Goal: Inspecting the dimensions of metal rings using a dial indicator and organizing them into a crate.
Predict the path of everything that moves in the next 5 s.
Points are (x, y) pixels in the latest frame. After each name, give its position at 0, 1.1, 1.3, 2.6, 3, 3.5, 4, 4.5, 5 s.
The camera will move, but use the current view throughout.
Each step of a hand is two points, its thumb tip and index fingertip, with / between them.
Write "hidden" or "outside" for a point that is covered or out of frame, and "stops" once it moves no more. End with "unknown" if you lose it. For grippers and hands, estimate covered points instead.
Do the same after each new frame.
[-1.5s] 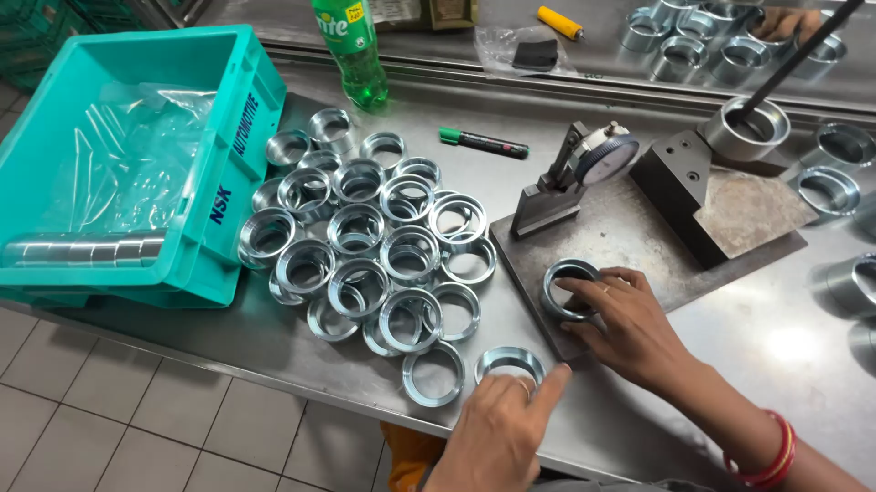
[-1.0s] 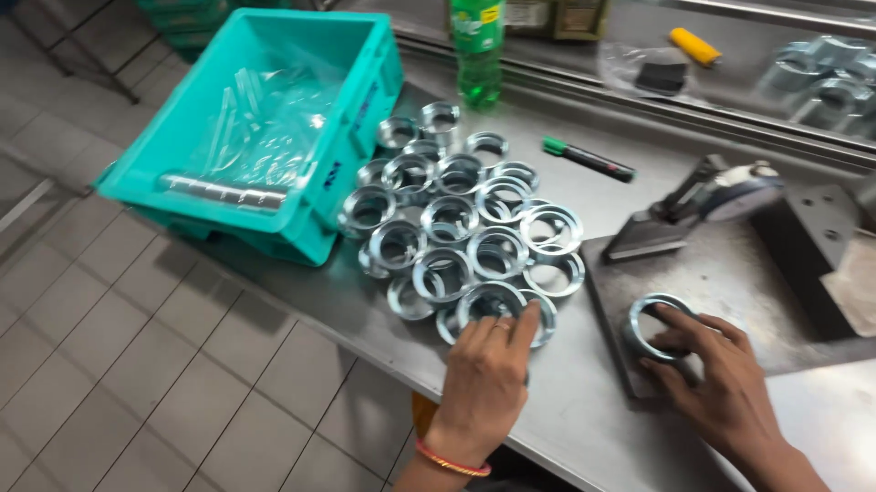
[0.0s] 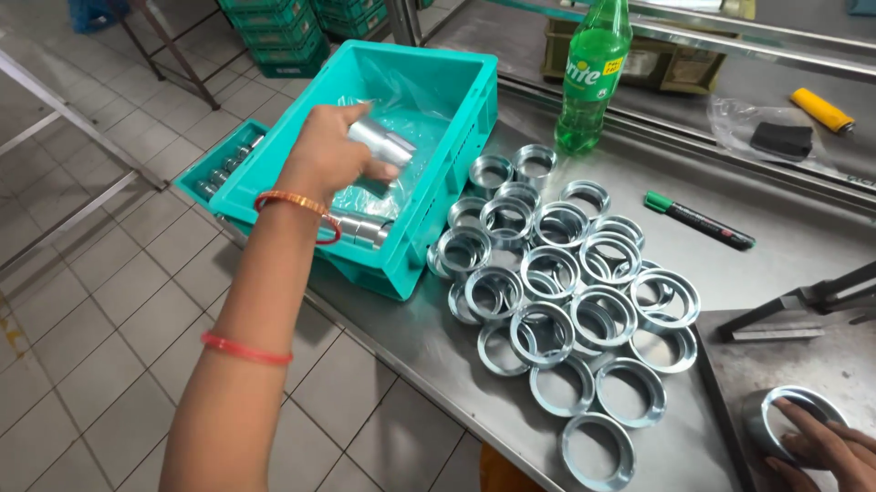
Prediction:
stack of steel rings: (382, 142) (405, 195) stops
steel ring stack: (798, 426) (634, 313) (637, 321) (385, 187) hidden hidden hidden hidden (370, 184)
stack of steel rings: hidden hidden hidden hidden hidden (562, 222) (617, 240) (567, 216) (564, 193)
left hand: (389, 170)/(370, 103) (402, 182)/(393, 183) (376, 166)/(378, 166) (349, 124)/(350, 135) (419, 178)/(409, 173) (409, 194)/(397, 182) (410, 192)/(400, 177) (403, 197)/(421, 173) (413, 196)/(425, 195)
right hand: (774, 459)/(782, 402) (632, 355)/(616, 292) (629, 366)/(599, 298) (370, 185)/(356, 172) (561, 185)/(539, 174) (596, 247)/(547, 230) (628, 293)/(601, 252) (596, 236)/(559, 205) (581, 214)/(549, 152)

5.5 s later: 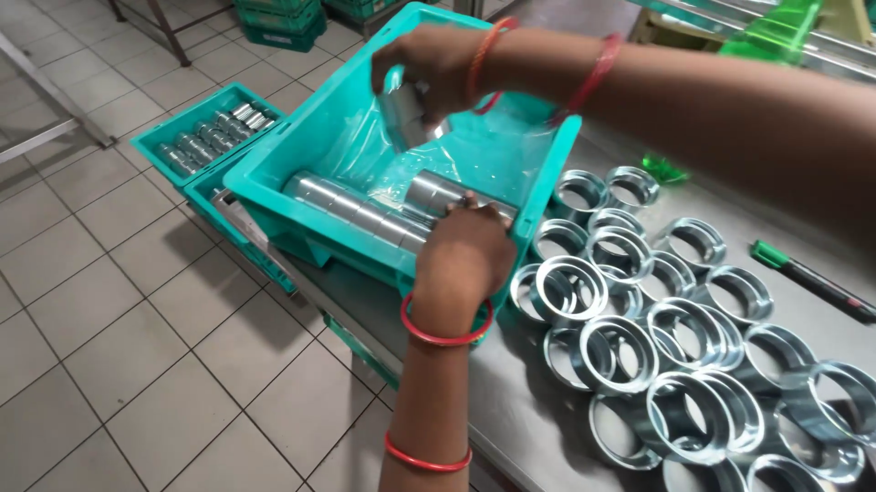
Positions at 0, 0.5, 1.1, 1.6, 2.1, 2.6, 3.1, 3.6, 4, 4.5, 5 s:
stack of steel rings: (412, 116) (383, 188) (401, 193) stops
stack of steel rings: hidden hidden outside (867, 394) (730, 356) (731, 159) (523, 186) stops
stack of steel rings: hidden hidden (694, 410) (683, 422) (620, 355) (624, 350) (594, 296) (460, 145) (452, 171) (472, 175) (472, 175)
stack of steel rings: hidden hidden hidden hidden hidden hidden hidden hidden hidden (639, 267) (607, 298)
left hand: (494, 238)/(491, 231) (492, 229)/(490, 225) outside/(726, 441) outside/(763, 441) (630, 413)/(693, 348) (670, 405)/(699, 357) (637, 329)/(628, 272) (452, 111)/(433, 102) (451, 137)/(443, 145) (586, 270)/(583, 247) (623, 426)/(568, 364)
right hand: (434, 126)/(376, 88) (382, 205)/(346, 189) (861, 442)/(810, 390) (791, 416)/(795, 336) (713, 383)/(664, 327) (725, 188)/(649, 106) (525, 170)/(476, 186) (530, 162)/(504, 158) (546, 159)/(523, 156) (653, 317)/(624, 291) (602, 321)/(569, 279)

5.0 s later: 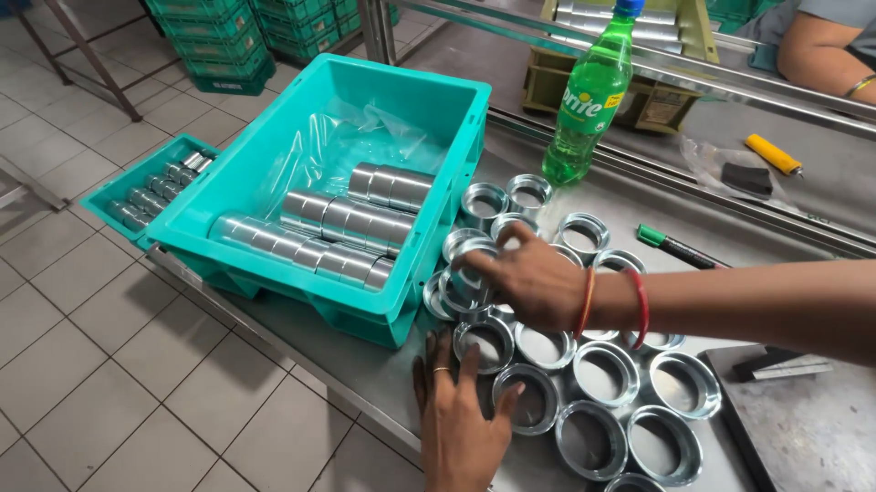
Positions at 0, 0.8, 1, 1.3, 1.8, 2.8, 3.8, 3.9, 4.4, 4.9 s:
stack of steel rings: (475, 271) (388, 155) (293, 153) (266, 189) (263, 188) (275, 190) stops
stack of steel rings: hidden hidden hidden hidden hidden hidden (586, 212) (592, 222) (576, 165) (332, 141)
left hand: (521, 389)/(472, 340) (507, 391)/(472, 355) (504, 395)/(473, 359) (505, 404)/(474, 362) (495, 397)/(466, 356) (409, 232)/(419, 207) (415, 189)/(447, 173) (413, 191)/(448, 173) (432, 193)/(432, 183) (428, 191)/(430, 183)
right hand: (496, 298)/(460, 262) (415, 163)/(350, 121) (326, 161)/(262, 128) (288, 175)/(246, 186) (265, 188)/(242, 162) (391, 175)/(414, 177) (585, 217)/(564, 181) (608, 234)/(576, 198) (579, 194)/(555, 136) (361, 149)/(311, 129)

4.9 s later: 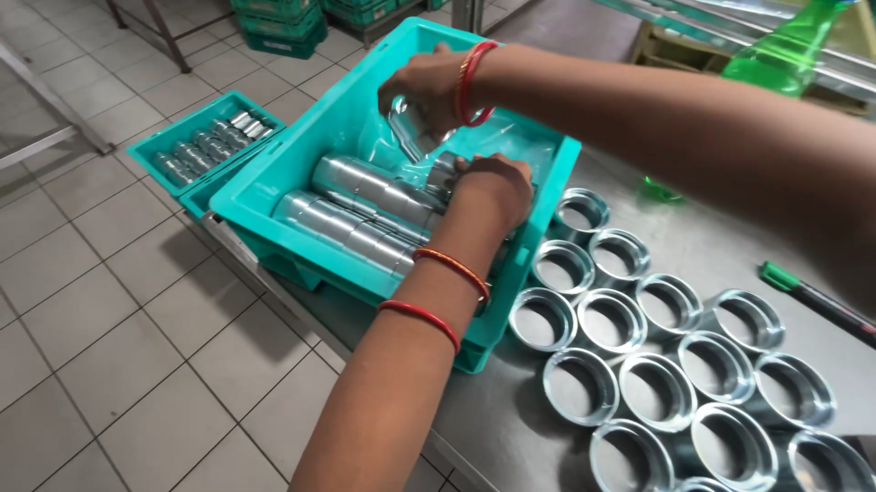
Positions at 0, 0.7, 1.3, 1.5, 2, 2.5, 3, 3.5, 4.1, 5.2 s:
stack of steel rings: (415, 128) (420, 163) (420, 163) (420, 163) (420, 163) (420, 163) (420, 163) (420, 163) (420, 163) hidden
stack of steel rings: (619, 256) (619, 256) (617, 257) (628, 219) (595, 205) (679, 107) (379, 120) (383, 145) (394, 144) (395, 134)
left hand: (514, 195)/(513, 185) (506, 193)/(503, 174) (498, 193)/(502, 183) (498, 195)/(502, 185) (505, 191)/(500, 189) (499, 201)/(510, 194) (497, 198)/(501, 188) (498, 199)/(497, 188) (494, 207)/(504, 180) (382, 126)/(387, 115)
right hand: (440, 139)/(387, 111) (494, 88)/(490, 81) (630, 281)/(608, 231) (643, 236)/(624, 178) (619, 242)/(593, 181) (698, 139)/(673, 49) (408, 121)/(347, 101) (392, 128)/(353, 143) (450, 142)/(418, 127) (401, 144)/(393, 129)

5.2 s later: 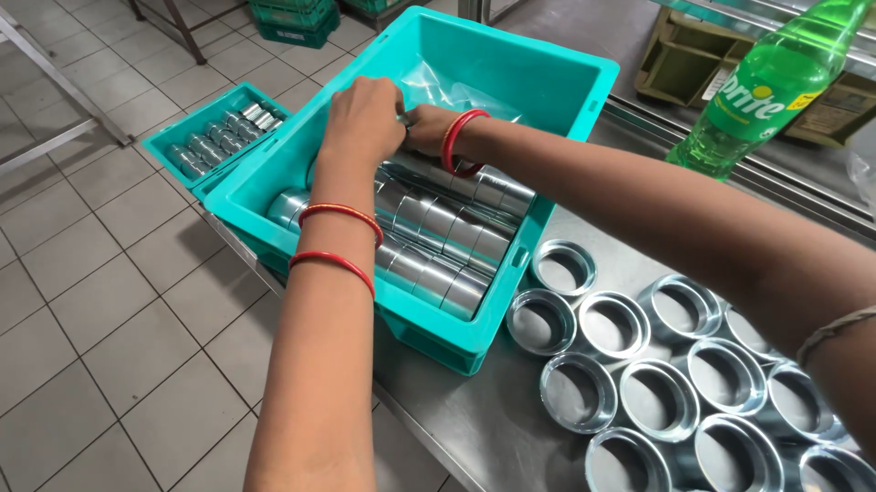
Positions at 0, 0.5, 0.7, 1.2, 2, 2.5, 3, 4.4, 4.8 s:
stack of steel rings: hidden hidden outside outside outside (570, 108) (529, 159) (533, 151) (533, 151)
stack of steel rings: hidden hidden hidden hidden hidden (741, 457) (741, 457) (788, 436) (835, 349)
left hand: (389, 126)/(395, 115) (435, 151)/(421, 131) (434, 153)/(430, 127) (436, 152)/(437, 132) (432, 148)/(431, 126) stops
right hand: (408, 144)/(400, 128) (573, 254)/(559, 255) (711, 448)/(685, 439) outside outside (599, 128)/(533, 72) (529, 150)/(509, 168) outside/(731, 420) (859, 411)/(784, 273)

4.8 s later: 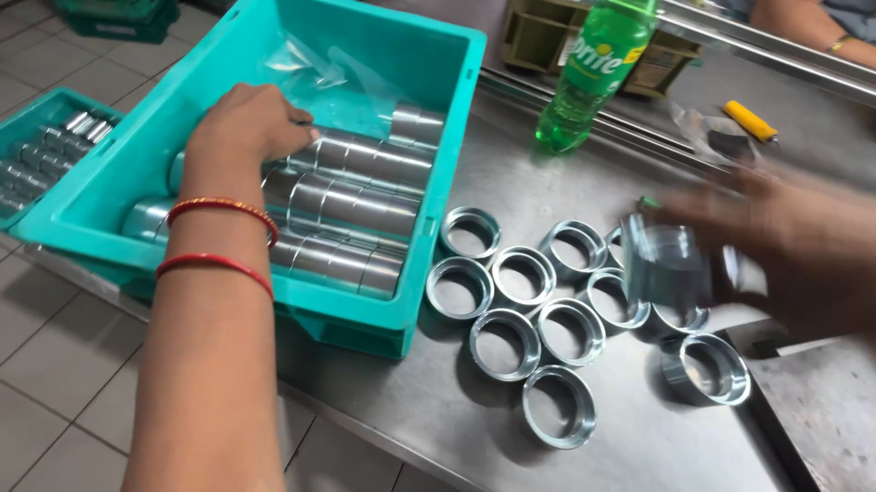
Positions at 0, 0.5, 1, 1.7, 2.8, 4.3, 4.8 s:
stack of steel rings: (673, 265) (355, 98) (362, 126) (361, 114) stops
stack of steel rings: (558, 406) (558, 406) (558, 406) (558, 406) (615, 296) (304, 101) (304, 101)
stack of steel rings: (523, 277) (523, 277) (523, 277) (523, 277) (523, 277) (510, 291) (473, 329)
left hand: (314, 140)/(308, 115) (301, 144)/(299, 119) (307, 147)/(299, 127) (310, 140)/(304, 111) (301, 139)/(292, 110) (291, 142)/(250, 103) (291, 137)/(255, 91)
right hand: (698, 312)/(630, 209) (389, 99)/(330, 81) (356, 116)/(323, 131) (598, 379)/(551, 349) (656, 345)/(602, 297) (526, 321)/(487, 281) (485, 375)/(454, 363)

